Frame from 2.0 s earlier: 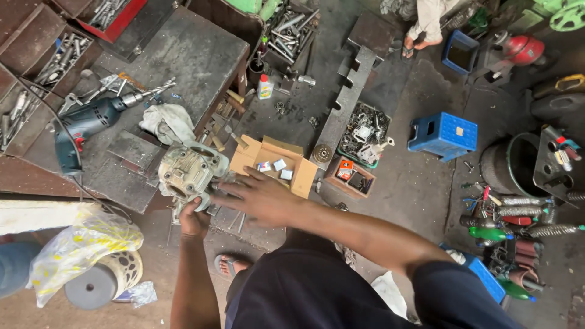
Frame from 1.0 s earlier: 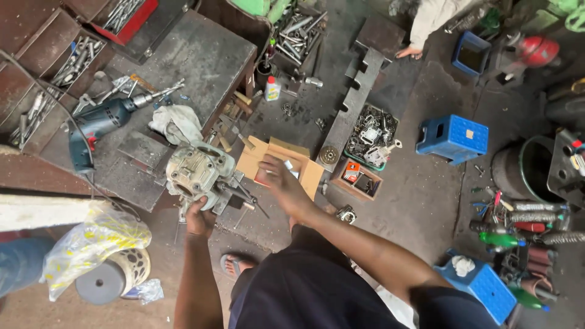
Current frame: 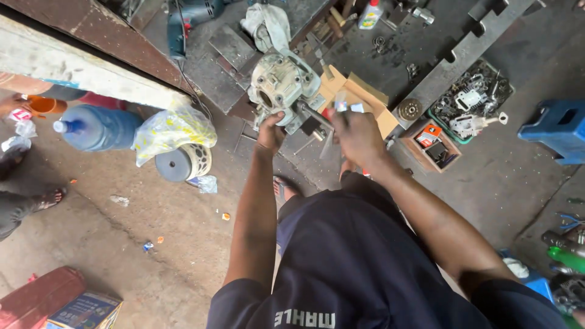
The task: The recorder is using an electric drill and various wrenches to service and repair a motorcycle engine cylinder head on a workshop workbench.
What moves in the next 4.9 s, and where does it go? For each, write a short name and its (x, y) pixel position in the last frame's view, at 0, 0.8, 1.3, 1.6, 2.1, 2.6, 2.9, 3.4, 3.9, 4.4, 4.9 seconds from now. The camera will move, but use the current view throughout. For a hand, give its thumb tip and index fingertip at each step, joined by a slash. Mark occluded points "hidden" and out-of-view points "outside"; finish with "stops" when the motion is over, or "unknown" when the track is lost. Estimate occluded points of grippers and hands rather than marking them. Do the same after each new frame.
right hand: (330, 117)/(336, 129) (331, 116)/(336, 137) (320, 126)/(343, 126) (340, 116)/(335, 142) (324, 118)/(337, 131) (323, 126)/(345, 123) (332, 116)/(331, 143) (317, 120)/(341, 125) (337, 126)/(343, 134) (335, 120)/(325, 151) (322, 117)/(332, 139)

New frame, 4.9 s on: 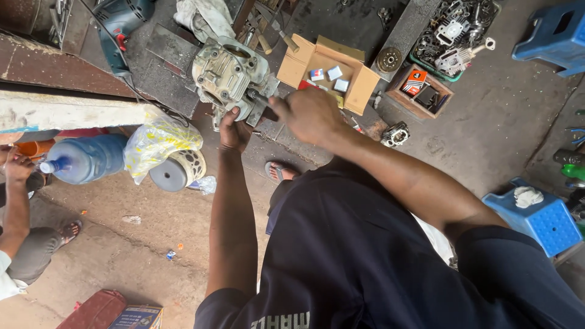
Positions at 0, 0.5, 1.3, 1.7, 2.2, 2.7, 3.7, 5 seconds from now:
metal T-handle wrench: (266, 101) (273, 104) (271, 101) (277, 112) (284, 128) (281, 135) (282, 129) (286, 133)
left hand: (235, 109)/(246, 94) (233, 107)/(244, 92) (230, 106)/(239, 94) (261, 140)/(253, 138) (267, 129)/(269, 117) (268, 131)/(273, 123) (269, 130)/(270, 121) (266, 130)/(275, 117)
right hand: (272, 104)/(291, 124) (283, 86)/(282, 114) (280, 99)/(271, 98) (296, 122)/(279, 120) (278, 142)/(273, 115) (282, 146)/(275, 132) (292, 137)/(283, 146) (289, 142)/(283, 132)

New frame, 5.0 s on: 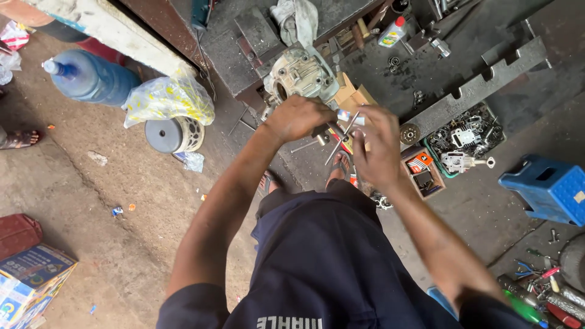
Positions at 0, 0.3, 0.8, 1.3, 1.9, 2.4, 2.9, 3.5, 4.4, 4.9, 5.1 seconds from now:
metal T-handle wrench: (340, 134) (335, 131) (332, 132) (333, 129) (333, 129) (331, 133) (334, 129) (332, 134) (330, 124) (339, 135) (336, 133)
right hand: (344, 141)/(345, 130) (341, 146)/(337, 137) (343, 151)/(339, 134) (338, 152)/(335, 132) (343, 149)/(340, 130) (340, 149)/(353, 116) (343, 139)/(359, 113) (344, 142)/(357, 111) (347, 150)/(327, 141) (341, 143)/(341, 127) (331, 159)/(329, 134)

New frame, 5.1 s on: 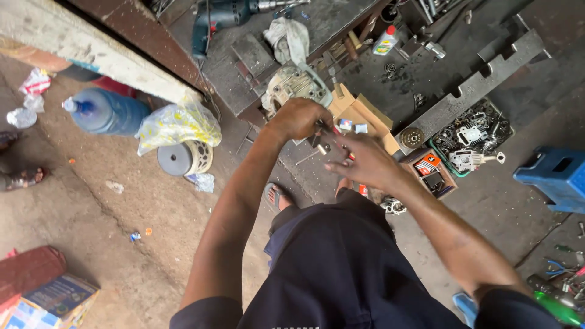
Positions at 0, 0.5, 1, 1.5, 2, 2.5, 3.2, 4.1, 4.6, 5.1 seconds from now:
right hand: (328, 162)/(325, 138) (336, 158)/(341, 128) (331, 158)/(343, 129) (330, 169)/(328, 141) (376, 141)/(340, 124) (353, 150)/(352, 131) (349, 151)/(357, 124) (363, 151)/(341, 129) (349, 159)/(365, 128) (390, 138)/(345, 124)

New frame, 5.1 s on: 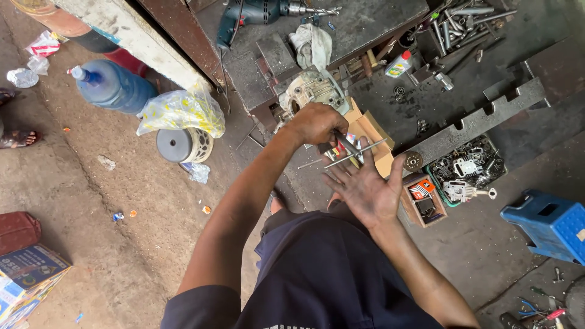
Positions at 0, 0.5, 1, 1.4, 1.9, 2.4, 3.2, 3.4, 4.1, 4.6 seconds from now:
right hand: (408, 156)/(363, 136) (353, 169)/(365, 137) (386, 156)/(359, 140) (375, 163)/(386, 144) (348, 173)/(350, 136) (408, 158)/(361, 143) (369, 164)/(388, 144) (386, 155)/(368, 147) (369, 170)/(379, 149) (343, 185)/(349, 146)

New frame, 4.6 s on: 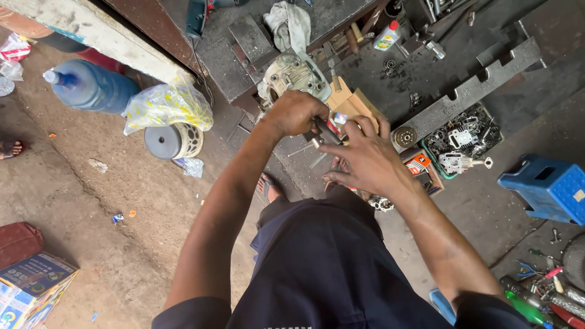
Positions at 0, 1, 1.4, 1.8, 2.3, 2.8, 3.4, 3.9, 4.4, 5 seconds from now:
metal T-handle wrench: (331, 136) (337, 137) (331, 135) (335, 137) (324, 125) (332, 136) (330, 133) (331, 136) (322, 126) (335, 133)
right hand: (325, 175)/(329, 134) (345, 159)/(362, 129) (341, 154)/(329, 125) (339, 161)/(352, 127) (323, 160)/(327, 118) (374, 141)/(347, 127) (314, 170)/(325, 128) (349, 151)/(360, 124) (328, 159)/(318, 130) (353, 139)/(337, 129)

